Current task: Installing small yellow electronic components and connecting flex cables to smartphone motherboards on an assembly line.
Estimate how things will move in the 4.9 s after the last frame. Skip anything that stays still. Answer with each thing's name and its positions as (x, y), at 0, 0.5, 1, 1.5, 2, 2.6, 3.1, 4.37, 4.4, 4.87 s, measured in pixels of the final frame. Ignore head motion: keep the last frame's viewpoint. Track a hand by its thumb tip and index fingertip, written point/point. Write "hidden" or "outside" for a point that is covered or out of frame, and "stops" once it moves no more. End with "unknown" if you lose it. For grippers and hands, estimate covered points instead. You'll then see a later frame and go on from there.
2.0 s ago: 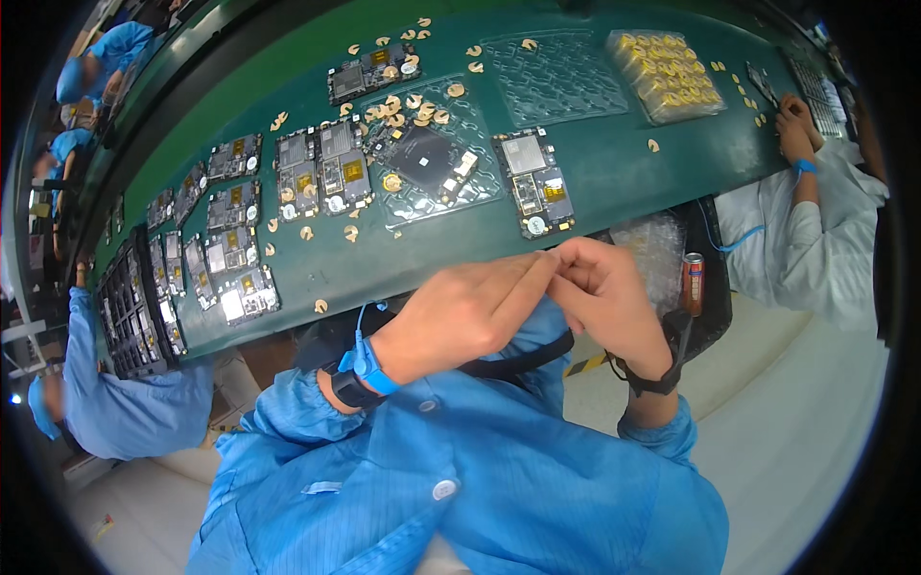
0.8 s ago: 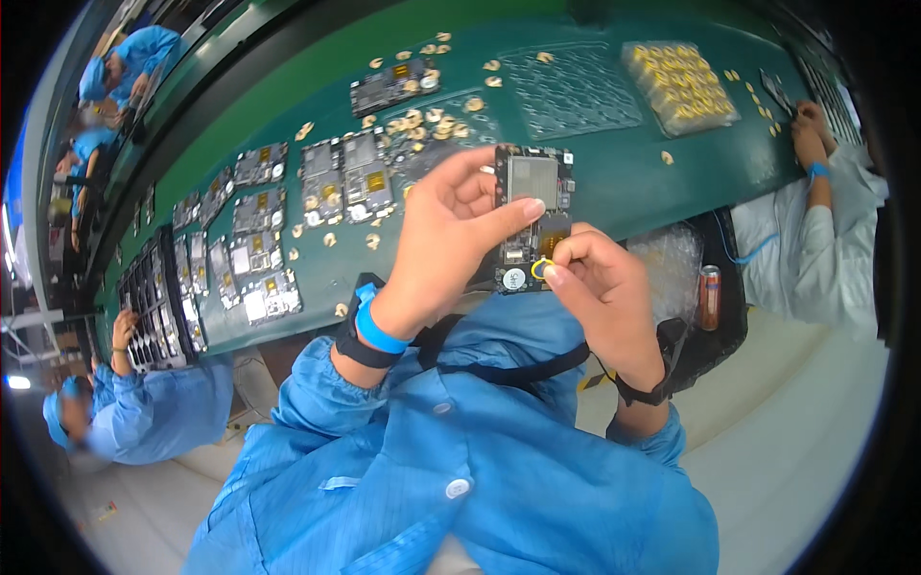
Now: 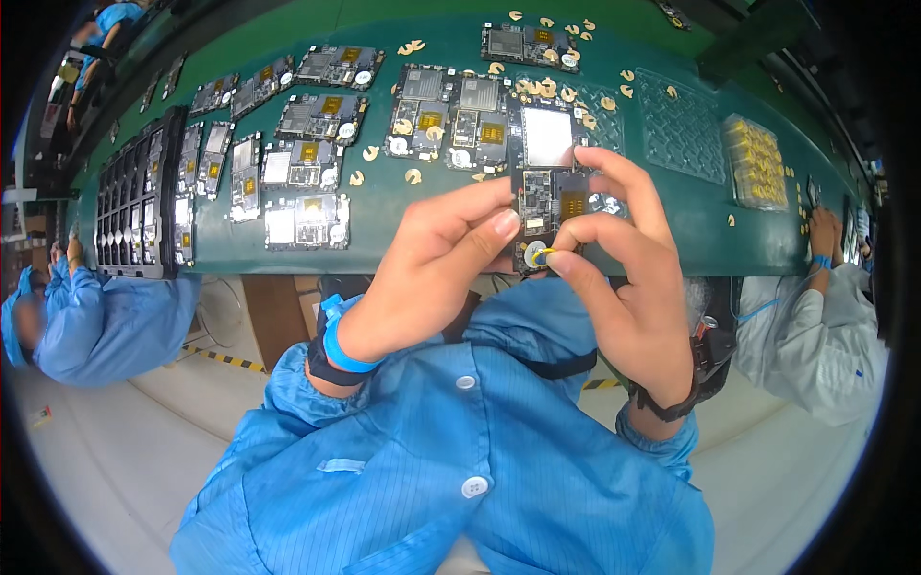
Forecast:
smartphone motherboard: (551, 187) (549, 192) (559, 192) (562, 187) (553, 175) (545, 187) (539, 200) (513, 211) (509, 210) outside
small yellow ring component: (543, 256) (539, 262) (542, 265) (547, 264) (536, 250) (535, 261) (533, 274) hidden hidden hidden
left hand: (515, 219)/(544, 185) (516, 228)/(546, 193) (523, 238)/(555, 197) (537, 269)/(559, 188) (527, 257)/(536, 181) (525, 260)/(527, 186) (530, 268)/(531, 200) (511, 291)/(523, 241) (510, 287)/(521, 238) (469, 110)/(451, 69)
right hand: (567, 260)/(572, 252) (560, 269)/(567, 257) (570, 267)/(577, 260) (575, 268)/(577, 256) (589, 254)/(604, 195) (585, 261)/(601, 204) (584, 267)/(597, 213) (539, 301)/(526, 271) (537, 298)/(525, 268) (557, 11)/outside

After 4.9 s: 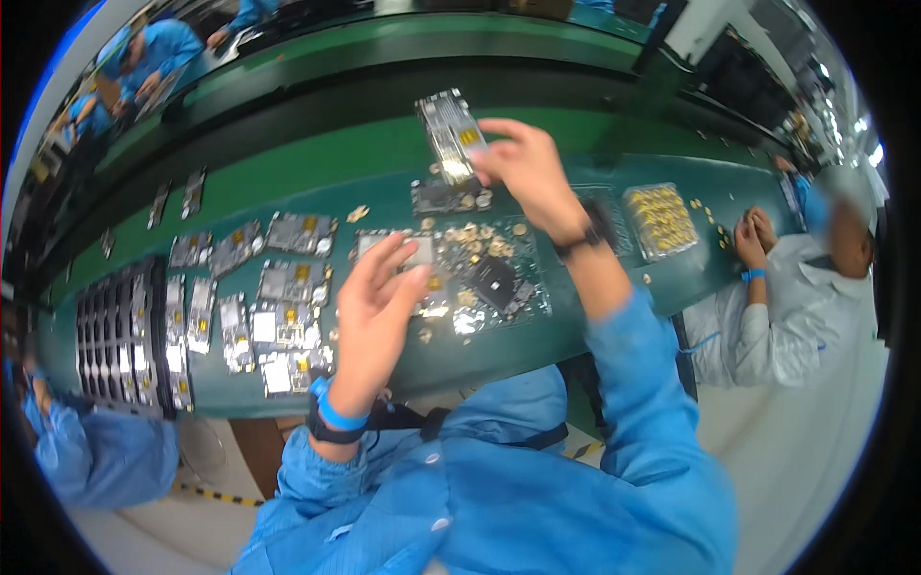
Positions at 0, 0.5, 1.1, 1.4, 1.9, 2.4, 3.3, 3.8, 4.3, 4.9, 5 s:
smartphone motherboard: (452, 137) (527, 120) stops
smartphone motherboard: (193, 193) (193, 193) (193, 193) (193, 193) (193, 193) (193, 193) (193, 193) (193, 193) (193, 193) (336, 173) (385, 245)
small yellow ring component: hidden hidden hidden (588, 300) (472, 365) (467, 364) (480, 374) (436, 332) (396, 291) (380, 301) (370, 342)
left hand: (420, 273)/(399, 235) (418, 320)/(420, 305) (488, 352)/(492, 338) (519, 325)/(520, 301) (461, 351)/(466, 335) (470, 362)/(475, 337) (483, 380)/(495, 347) (449, 356)/(472, 320) (251, 179)/(238, 179) (335, 202)/(326, 182) (373, 267)/(370, 237)
right hand: (473, 160)/(476, 132) (573, 148)/(579, 153) (651, 210)/(651, 205) (572, 288)/(564, 282) (487, 358)/(485, 346) (481, 364)/(479, 351) (524, 355)/(523, 352) (487, 343)/(486, 335) (450, 283)/(448, 284) (445, 300)/(441, 288) (437, 330)/(431, 317)

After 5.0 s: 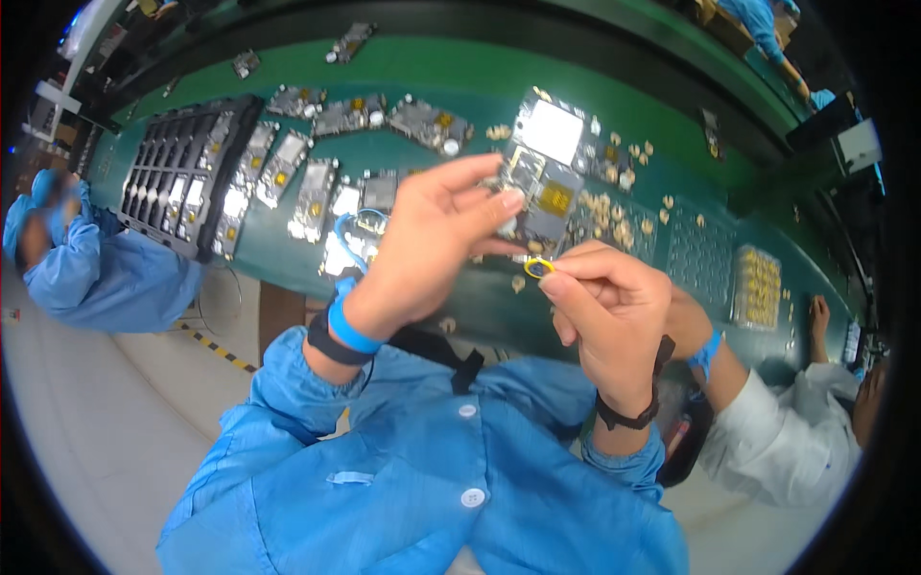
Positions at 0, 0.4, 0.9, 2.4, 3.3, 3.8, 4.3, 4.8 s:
smartphone motherboard: (544, 172) (568, 277) (562, 277) (675, 109) (723, 143) stops
small yellow ring component: (538, 267) (533, 353) (524, 352) (665, 121) (726, 152) hidden hidden hidden
small yellow ring component: hidden hidden hidden hidden hidden (581, 326) (546, 316) (546, 319)
left hand: (511, 190)/(513, 159) (516, 302)/(541, 261) (522, 325)/(541, 252) (526, 268)/(539, 228) (546, 311)/(558, 298) (568, 321)/(593, 299) (538, 317)/(548, 305) (535, 321)/(544, 307)
right hand: (551, 286)/(550, 269) (557, 333)/(556, 326) (546, 332)/(552, 325) (669, 111)/(677, 112) (757, 287)/(759, 285) (587, 337)/(591, 322) (562, 326)/(561, 311) (553, 337)/(560, 324)

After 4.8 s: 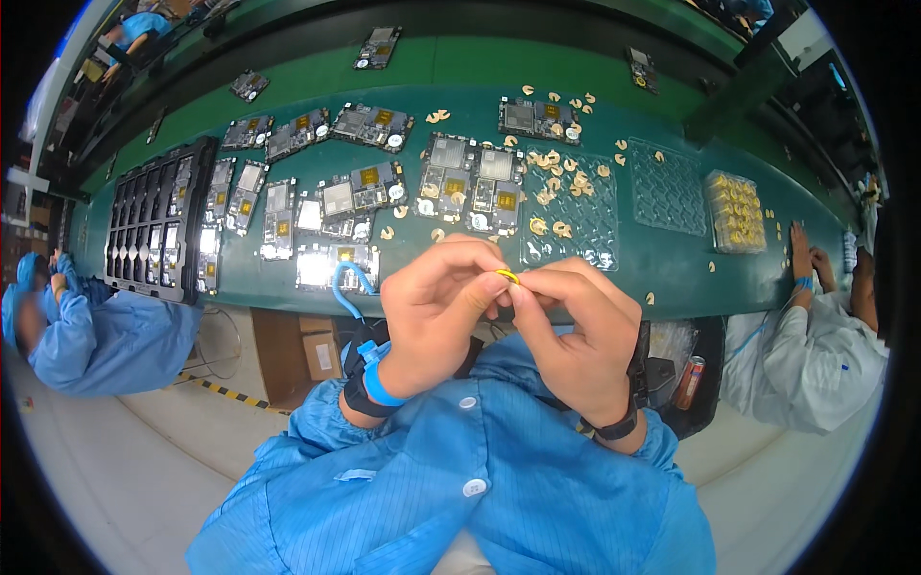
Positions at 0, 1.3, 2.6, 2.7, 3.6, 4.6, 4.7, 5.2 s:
smartphone motherboard: (377, 47) (377, 47) (377, 47) (377, 47) (377, 47) (453, 19) (475, 33) (558, 245)
small yellow ring component: (508, 276) (517, 289) (535, 269) (542, 272) (636, 220) (630, 230) (631, 229) (607, 302)
left hand: (498, 281)/(503, 265) (512, 302)/(529, 277) (524, 288)/(542, 247) (524, 289)/(545, 246) (478, 163)/(473, 114) (438, 32)/(438, 24) (458, 49)/(461, 36) (513, 297)/(525, 213)
right hand: (519, 292)/(521, 277) (567, 286)/(572, 279) (555, 273)/(554, 263) (554, 276)/(556, 263) (640, 231)/(639, 230) (635, 240)/(638, 238) (639, 239)/(640, 238) (618, 300)/(618, 293)

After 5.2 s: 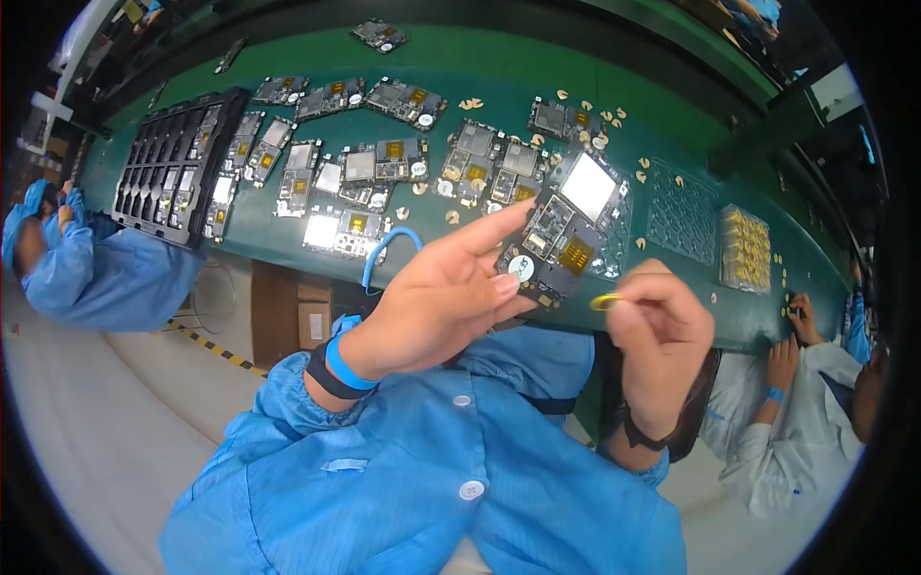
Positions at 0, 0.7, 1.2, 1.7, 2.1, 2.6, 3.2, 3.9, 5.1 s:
smartphone motherboard: (566, 230) (590, 215) (640, 187) (605, 184) (579, 176) (568, 177) (566, 176) (475, 178) (662, 88)
small yellow ring component: (606, 300) (663, 254) (650, 214) (570, 272) (547, 270) (542, 270) (532, 262) (469, 247) (659, 100)
left hand: (514, 277)/(537, 203) (520, 244)/(522, 199) (559, 241)/(563, 198) (540, 248)/(555, 195) (531, 258)/(549, 197) (523, 267)/(542, 205) (519, 266)/(532, 201) (456, 243)/(467, 215) (513, 277)/(518, 268)
right hand: (616, 300)/(618, 293) (590, 277)/(594, 269) (609, 250)/(613, 249) (587, 258)/(595, 247) (555, 260)/(563, 246) (549, 257)/(556, 245) (542, 254)/(584, 223) (493, 247)/(491, 223) (734, 232)/(738, 229)

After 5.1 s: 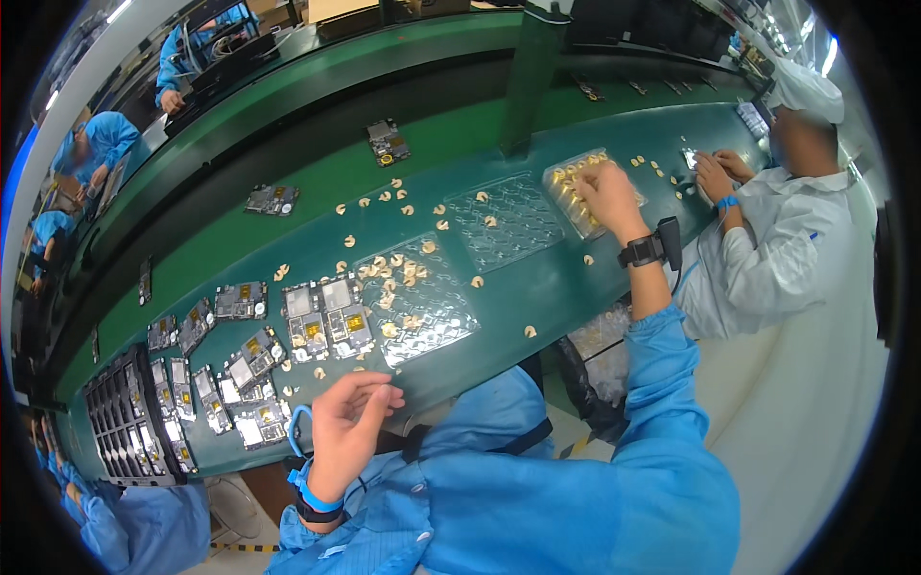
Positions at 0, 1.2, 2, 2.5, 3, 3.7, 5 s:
smartphone motherboard: (271, 200) (271, 200) (271, 200) (271, 200) (271, 200) (271, 200) (337, 442)
small yellow ring component: hidden (378, 375) (372, 388) (385, 377) (397, 371) (498, 241) (377, 406)
left hand: (385, 392)/(388, 379) (381, 381)/(379, 363) (370, 394)/(368, 384) (385, 391)/(381, 366) (395, 381)/(398, 360) (349, 215)/(347, 211) (365, 450)/(359, 403)
right hand: (580, 182)/(583, 175) (399, 380)/(387, 369) (390, 395)/(379, 385) (400, 387)/(393, 380) (511, 298)/(512, 294) (500, 247)/(499, 247) (388, 407)/(379, 400)

